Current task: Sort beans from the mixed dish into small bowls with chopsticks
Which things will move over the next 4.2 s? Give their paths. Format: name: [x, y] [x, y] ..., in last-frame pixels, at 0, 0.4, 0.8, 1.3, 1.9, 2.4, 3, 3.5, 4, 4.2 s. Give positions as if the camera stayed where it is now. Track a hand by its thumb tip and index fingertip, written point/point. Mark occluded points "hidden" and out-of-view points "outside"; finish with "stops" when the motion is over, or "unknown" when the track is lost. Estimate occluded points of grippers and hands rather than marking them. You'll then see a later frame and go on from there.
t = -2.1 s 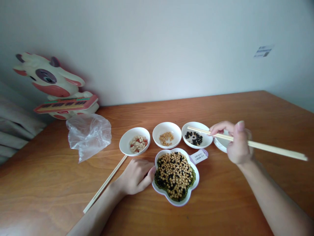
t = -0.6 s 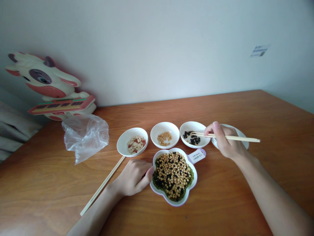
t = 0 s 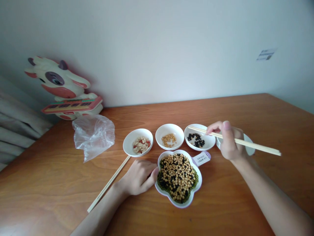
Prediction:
pair of wooden chopsticks: [229, 139] [223, 140] [220, 140] [226, 140] [222, 140] [223, 139] [226, 138] [223, 139] [226, 139] [224, 140]
right hand: [225, 123]/[208, 134] [215, 128]/[207, 138] [212, 129]/[206, 138] [219, 126]/[209, 137] [214, 127]/[207, 138] [215, 127]/[208, 138] [219, 125]/[210, 137] [215, 126]/[209, 138] [218, 126]/[210, 138] [214, 128]/[209, 139]

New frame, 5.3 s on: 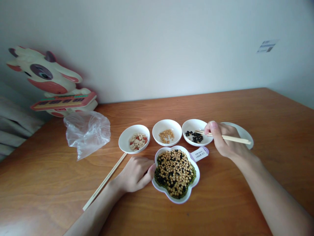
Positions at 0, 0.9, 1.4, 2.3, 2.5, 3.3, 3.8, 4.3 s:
pair of wooden chopsticks: [221, 136] [224, 136] [235, 131] [228, 138] [228, 138] [228, 138] [232, 139] [233, 138]
right hand: [211, 125]/[208, 136] [213, 123]/[208, 134] [218, 123]/[213, 132] [213, 127]/[210, 136] [213, 126]/[210, 136] [214, 127]/[211, 137] [213, 128]/[215, 139] [215, 126]/[213, 136]

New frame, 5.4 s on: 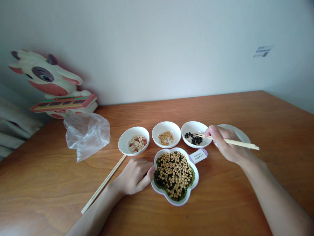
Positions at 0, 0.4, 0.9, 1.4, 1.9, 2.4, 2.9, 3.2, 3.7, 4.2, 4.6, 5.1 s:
pair of wooden chopsticks: [226, 140] [228, 140] [222, 145] [227, 141] [223, 141] [218, 136] [231, 141] [225, 142] [227, 141] [224, 142] [223, 143] [235, 139]
right hand: [211, 129]/[207, 138] [214, 128]/[210, 138] [217, 130]/[200, 140] [215, 128]/[208, 140] [211, 129]/[206, 141] [209, 120]/[194, 137] [221, 128]/[211, 142] [212, 131]/[207, 143] [215, 128]/[208, 141] [210, 130]/[205, 142] [210, 130]/[205, 142] [227, 122]/[210, 136]

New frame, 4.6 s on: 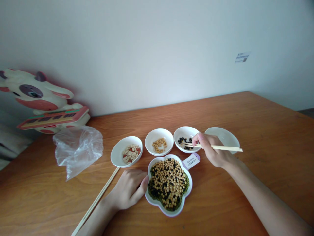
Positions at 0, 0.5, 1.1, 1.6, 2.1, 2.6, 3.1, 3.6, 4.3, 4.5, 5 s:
pair of wooden chopsticks: [212, 147] [220, 143] [221, 140] [223, 141] [213, 153] [202, 168] [209, 164] [206, 167] [200, 153] [201, 152] [198, 170]
right hand: [199, 135]/[196, 147] [212, 128]/[199, 141] [211, 127]/[205, 140] [208, 131]/[210, 144] unknown

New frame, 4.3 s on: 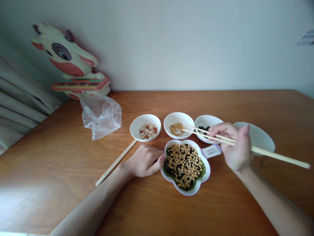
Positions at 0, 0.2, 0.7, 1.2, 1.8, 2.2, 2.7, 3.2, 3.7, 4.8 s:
pair of wooden chopsticks: [235, 143] [240, 141] [228, 160] [227, 157] [224, 159] [224, 160] [222, 161] [242, 159] [222, 161] [214, 158]
right hand: [252, 125]/[217, 137] [248, 123]/[212, 138] [229, 146]/[207, 162] [222, 142]/[206, 161] [218, 143]/[203, 161] [219, 143]/[203, 162] [216, 146]/[200, 162] [258, 143]/[218, 155] [227, 146]/[201, 160] [216, 144]/[193, 157]

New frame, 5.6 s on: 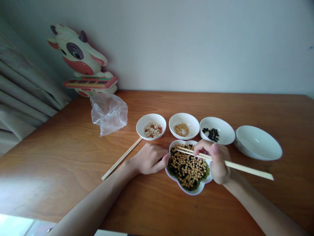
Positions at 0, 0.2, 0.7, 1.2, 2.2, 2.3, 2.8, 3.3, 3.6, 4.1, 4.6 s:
pair of wooden chopsticks: [217, 161] [214, 147] [211, 136] [205, 140] [205, 139] [205, 139] [207, 139] [205, 140] [205, 140] [206, 140] [208, 139]
right hand: [214, 146]/[197, 159] [201, 134]/[194, 152] [189, 128]/[192, 146] [183, 132]/[189, 148] [182, 133]/[190, 149] [183, 132]/[189, 148] [184, 132]/[190, 148] [183, 133]/[190, 148] [183, 133]/[190, 148] stops

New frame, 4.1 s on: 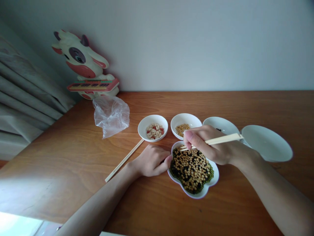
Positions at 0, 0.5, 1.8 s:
pair of wooden chopsticks: [209, 142] [211, 141] [238, 130]
right hand: [185, 136]/[193, 150] [187, 135]/[194, 151] [216, 115]/[210, 141]

